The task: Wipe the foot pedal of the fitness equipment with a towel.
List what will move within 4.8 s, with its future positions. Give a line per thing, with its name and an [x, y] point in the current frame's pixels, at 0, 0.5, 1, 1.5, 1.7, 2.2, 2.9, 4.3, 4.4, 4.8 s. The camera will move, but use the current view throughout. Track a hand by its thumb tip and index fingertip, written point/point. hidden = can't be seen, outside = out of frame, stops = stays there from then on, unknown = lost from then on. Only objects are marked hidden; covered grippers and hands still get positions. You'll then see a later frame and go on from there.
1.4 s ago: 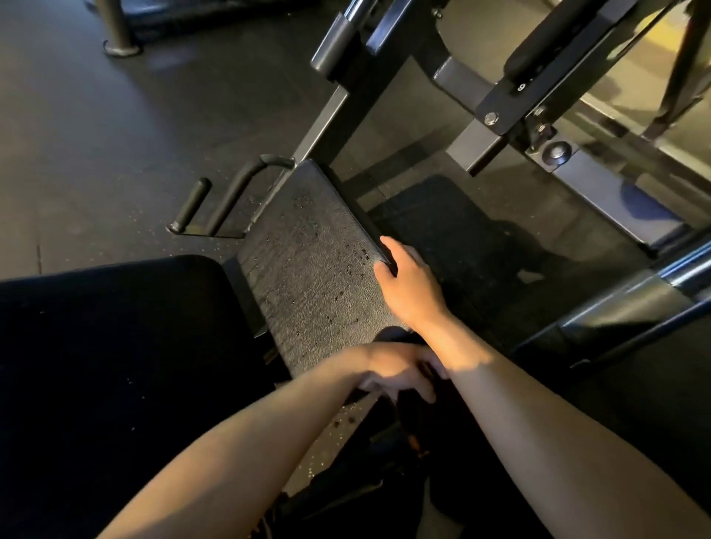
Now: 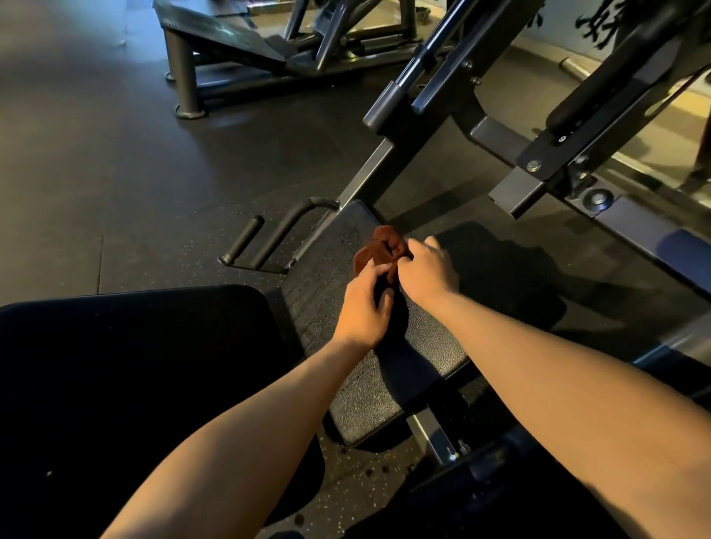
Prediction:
small reddish-brown towel: [380, 252] [353, 237] [372, 244] [342, 203] [354, 208] [379, 225] [370, 228] [393, 259] [407, 279] [410, 285]
left hand: [387, 296]/[390, 269] [347, 266]/[343, 238] [377, 284]/[387, 256] [347, 234]/[348, 213] [356, 251]/[356, 219] [370, 251]/[375, 222] [363, 257]/[365, 240] [403, 279]/[393, 279] [413, 300]/[403, 300] [402, 302]/[400, 278]
right hand: [408, 257]/[404, 254] [408, 248]/[405, 237] [406, 240]/[406, 240] [403, 239]/[405, 233] [402, 240]/[404, 236] [401, 242]/[399, 243] [404, 240]/[404, 231] [424, 265]/[414, 255] [437, 277]/[425, 268] [448, 287]/[435, 278]

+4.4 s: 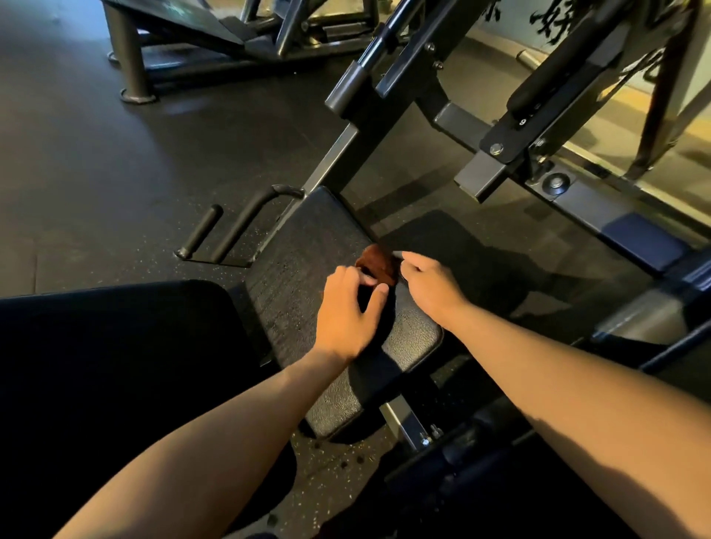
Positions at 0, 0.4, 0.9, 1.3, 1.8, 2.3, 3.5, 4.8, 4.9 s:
small reddish-brown towel: [375, 266] [378, 272] [396, 299] [373, 276] [408, 359] [377, 300] [358, 262] [353, 272] [359, 279]
left hand: [382, 288]/[372, 288] [371, 290]/[369, 265] [402, 320]/[392, 292] [370, 298]/[364, 278] [422, 383]/[431, 366] [372, 307]/[371, 291] [356, 284]/[360, 265] [365, 303]/[357, 275] [373, 313]/[366, 283]
right hand: [405, 263]/[394, 255] [417, 273]/[404, 265] [412, 270]/[403, 277] [399, 267]/[397, 262] [407, 275]/[402, 266] [373, 241]/[367, 235] [372, 235]/[366, 224] [375, 248]/[379, 232] [380, 254]/[380, 234]

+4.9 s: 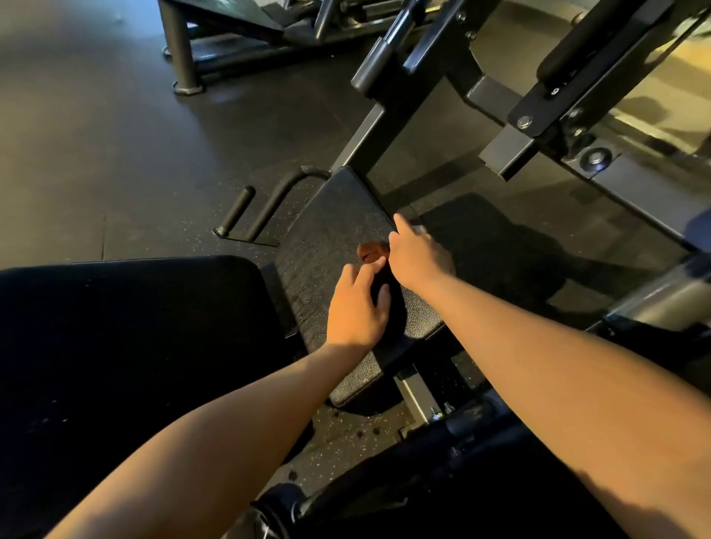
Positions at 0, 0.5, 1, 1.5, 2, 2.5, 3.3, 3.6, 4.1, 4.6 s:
small reddish-brown towel: [373, 255] [368, 235] [315, 207] [291, 217] [284, 220] [310, 218] [281, 252] [324, 235] [276, 245] [331, 173]
left hand: [386, 287]/[381, 258] [375, 268]/[380, 239] [315, 232]/[311, 204] [302, 240]/[299, 218] [281, 247]/[280, 218] [323, 248]/[324, 229] [293, 278]/[291, 256] [333, 265]/[340, 240] [272, 257]/[270, 243] [326, 187]/[323, 171]
right hand: [395, 230]/[397, 212] [384, 229]/[387, 203] [344, 215]/[349, 175] [337, 221]/[335, 191] [336, 223]/[335, 195] [335, 221]/[334, 195] [337, 225]/[334, 199] [337, 223]/[332, 201] [337, 225]/[334, 205] [339, 218]/[336, 183]

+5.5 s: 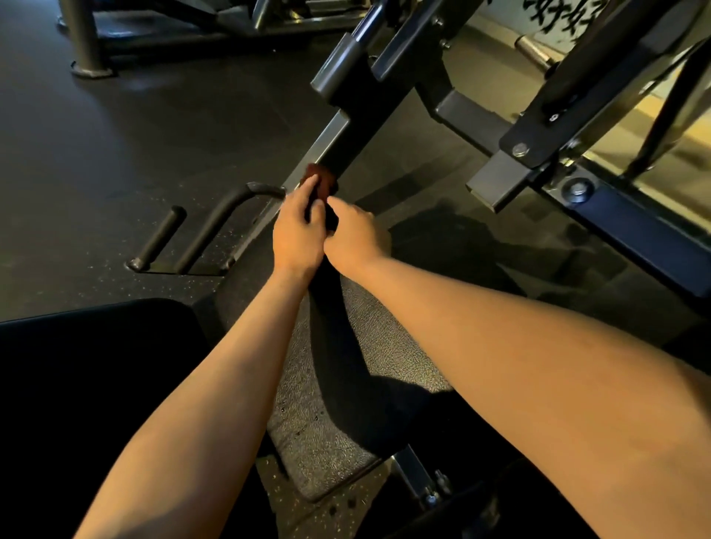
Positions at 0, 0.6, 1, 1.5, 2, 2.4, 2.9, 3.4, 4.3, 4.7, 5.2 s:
small reddish-brown towel: [319, 181] [272, 204] [217, 282] [299, 208] [255, 221] [227, 260] [269, 205] [315, 311] [301, 396] [334, 374] [300, 355]
left hand: [316, 200]/[310, 176] [259, 228]/[258, 202] [211, 313]/[207, 282] [305, 239]/[298, 205] [243, 233]/[247, 221] [221, 267]/[221, 263] [308, 234]/[300, 207] [303, 312]/[300, 291] [278, 379]/[283, 360] [309, 373]/[305, 362] [257, 329]/[261, 310]
right hand: [329, 228]/[331, 194] [319, 231]/[314, 196] [319, 235]/[305, 211] [339, 215]/[329, 193] [320, 224]/[317, 192] [322, 223]/[316, 197] [353, 246]/[336, 219] [348, 303]/[333, 272] [306, 345]/[310, 326] [330, 340]/[323, 290] [268, 337]/[294, 285]

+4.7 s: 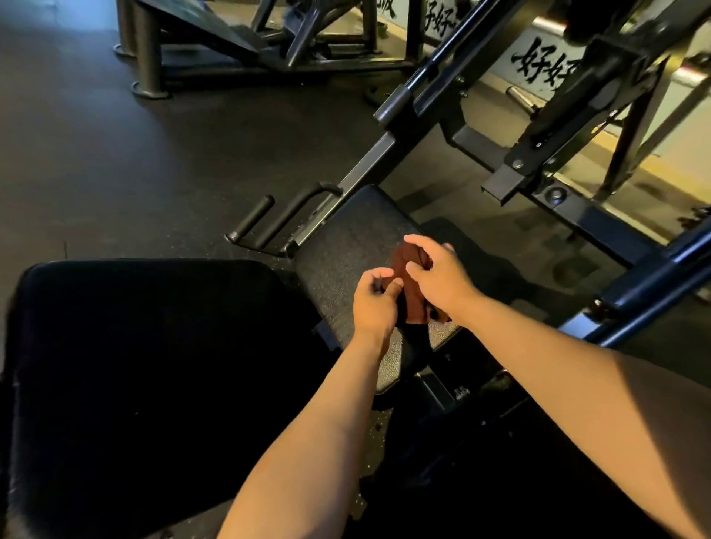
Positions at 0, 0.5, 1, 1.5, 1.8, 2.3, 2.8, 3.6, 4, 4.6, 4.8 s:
small reddish-brown towel: [413, 282] [383, 280] [394, 264] [337, 258] [323, 281] [382, 284] [348, 284] [363, 334] [346, 317] [305, 279] [306, 294]
left hand: [398, 282]/[396, 275] [357, 263]/[360, 252] [373, 257]/[372, 254] [341, 273]/[341, 256] [330, 295]/[322, 281] [382, 308]/[386, 289] [355, 298]/[346, 277] [332, 337]/[328, 324] [328, 336]/[334, 323] [315, 311]/[328, 313] [303, 303]/[322, 305]
right hand: [412, 262]/[407, 234] [368, 265]/[379, 239] [392, 254]/[396, 237] [384, 270]/[369, 250] [376, 280]/[360, 267] [400, 273]/[383, 262] [391, 281]/[371, 268] [372, 333]/[356, 323] [363, 323]/[347, 303] [323, 277]/[308, 266] [315, 308]/[312, 300]

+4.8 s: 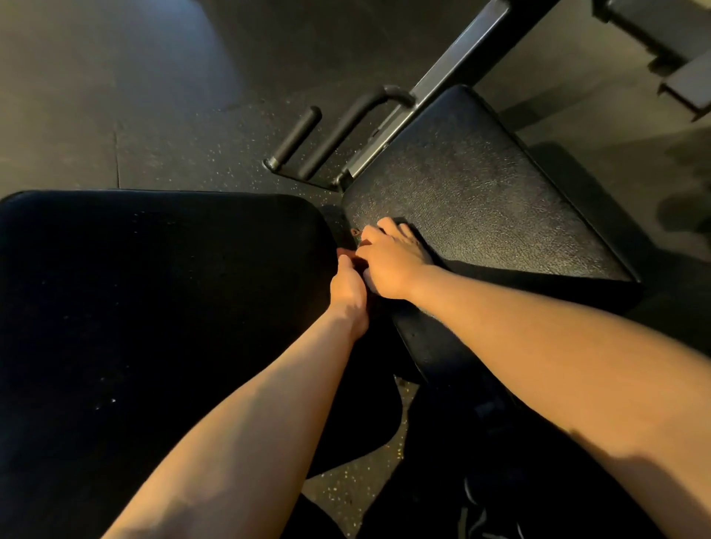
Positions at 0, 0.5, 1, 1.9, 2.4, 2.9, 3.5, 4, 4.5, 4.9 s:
small reddish-brown towel: [353, 247] [409, 375] [461, 276] [439, 297] [476, 303] [417, 371] [469, 308] [438, 377] [562, 232] [477, 237]
left hand: [349, 257]/[373, 262] [385, 274]/[399, 283] [386, 324]/[392, 301] [391, 327]/[389, 296] [396, 312]/[385, 297] [392, 313]/[388, 301] [395, 301]/[392, 286] [430, 291]/[423, 279] [577, 291]/[544, 231] [539, 273]/[498, 232]
right hand: [364, 266]/[361, 254] [419, 386]/[425, 379] [490, 262]/[478, 241] [445, 304]/[455, 263] [514, 306]/[499, 277] [435, 391]/[424, 347] [483, 319]/[484, 289] [465, 382]/[460, 348] [578, 240]/[588, 197] [503, 230]/[474, 191]

